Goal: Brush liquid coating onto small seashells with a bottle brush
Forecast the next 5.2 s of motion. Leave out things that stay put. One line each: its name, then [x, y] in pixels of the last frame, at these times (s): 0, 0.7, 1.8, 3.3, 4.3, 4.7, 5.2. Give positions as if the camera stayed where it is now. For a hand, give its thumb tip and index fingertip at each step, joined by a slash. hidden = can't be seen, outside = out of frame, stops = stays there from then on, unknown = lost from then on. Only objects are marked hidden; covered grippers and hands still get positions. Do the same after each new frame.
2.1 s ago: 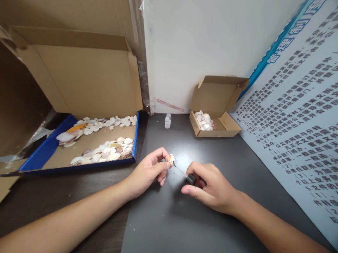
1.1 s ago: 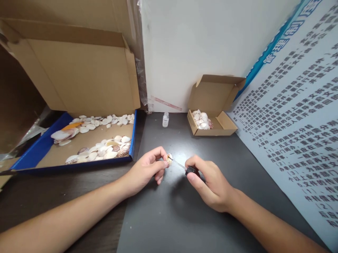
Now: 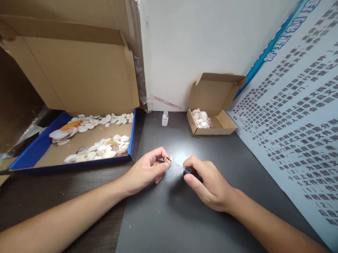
left hand: [172, 163]/[166, 164] [175, 165]/[167, 166] [175, 165]/[168, 167] [172, 160]/[168, 165] [170, 158]/[166, 163] stops

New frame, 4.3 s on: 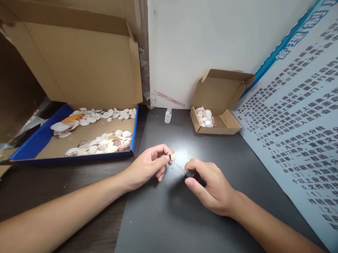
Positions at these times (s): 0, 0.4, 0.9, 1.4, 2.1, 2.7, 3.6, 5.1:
thin brush with black cap handle: [187, 173] [186, 169] [188, 169] [188, 163] [192, 163] [190, 164] [189, 165] [188, 171]
right hand: [185, 175]/[188, 177] [186, 174]/[187, 175] [187, 172]/[189, 175] [188, 167]/[189, 171] [190, 168]/[192, 172] [189, 169]/[191, 174] [188, 170]/[190, 174] [187, 173]/[188, 175]

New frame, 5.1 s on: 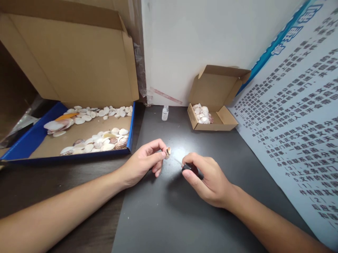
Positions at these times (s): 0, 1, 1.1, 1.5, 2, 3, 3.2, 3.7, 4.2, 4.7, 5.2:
small white and orange seashell: [168, 152] [168, 153] [168, 153] [168, 153] [167, 153] [165, 145] [164, 144] [164, 146] [165, 148] [166, 153] [167, 152]
thin brush with black cap handle: [184, 167] [184, 166] [185, 161] [186, 160] [184, 165] [181, 163] [180, 166] [179, 166] [180, 167] [181, 162] [184, 159]
left hand: [169, 152]/[165, 155] [169, 153]/[165, 156] [169, 153]/[165, 157] [170, 152]/[165, 157] [169, 150]/[166, 156] [166, 146]/[161, 149] [165, 144]/[159, 148] [164, 147]/[161, 149] [165, 148]/[160, 150] [169, 153]/[163, 154] [168, 152]/[163, 154]

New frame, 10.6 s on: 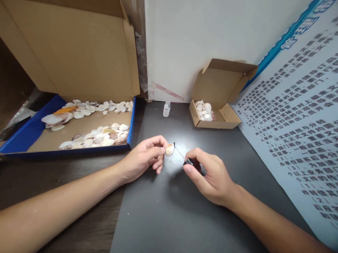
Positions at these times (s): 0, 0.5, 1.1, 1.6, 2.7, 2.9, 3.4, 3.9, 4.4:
right hand: [185, 165]/[187, 168] [183, 168]/[184, 170] [187, 163]/[188, 167] [184, 167]/[185, 169] [183, 165]/[185, 166] [183, 167]/[185, 169] [184, 163]/[186, 166] [180, 173]/[184, 172] [184, 167]/[189, 169]

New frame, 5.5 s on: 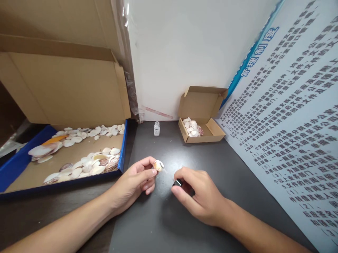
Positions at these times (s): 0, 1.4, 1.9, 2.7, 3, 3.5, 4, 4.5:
thin brush with black cap handle: [175, 181] [172, 187] [167, 174] [172, 173] [173, 172] [171, 180] [175, 175] [171, 178]
left hand: [161, 169]/[159, 171] [160, 169]/[157, 170] [157, 168]/[152, 169] [160, 171]/[153, 174] stops
right hand: [173, 188]/[176, 190] [170, 192]/[173, 191] [168, 177]/[170, 184] [175, 170]/[176, 182] [176, 171]/[177, 183] [173, 178]/[176, 189] [177, 172]/[177, 184] [173, 174]/[176, 184]

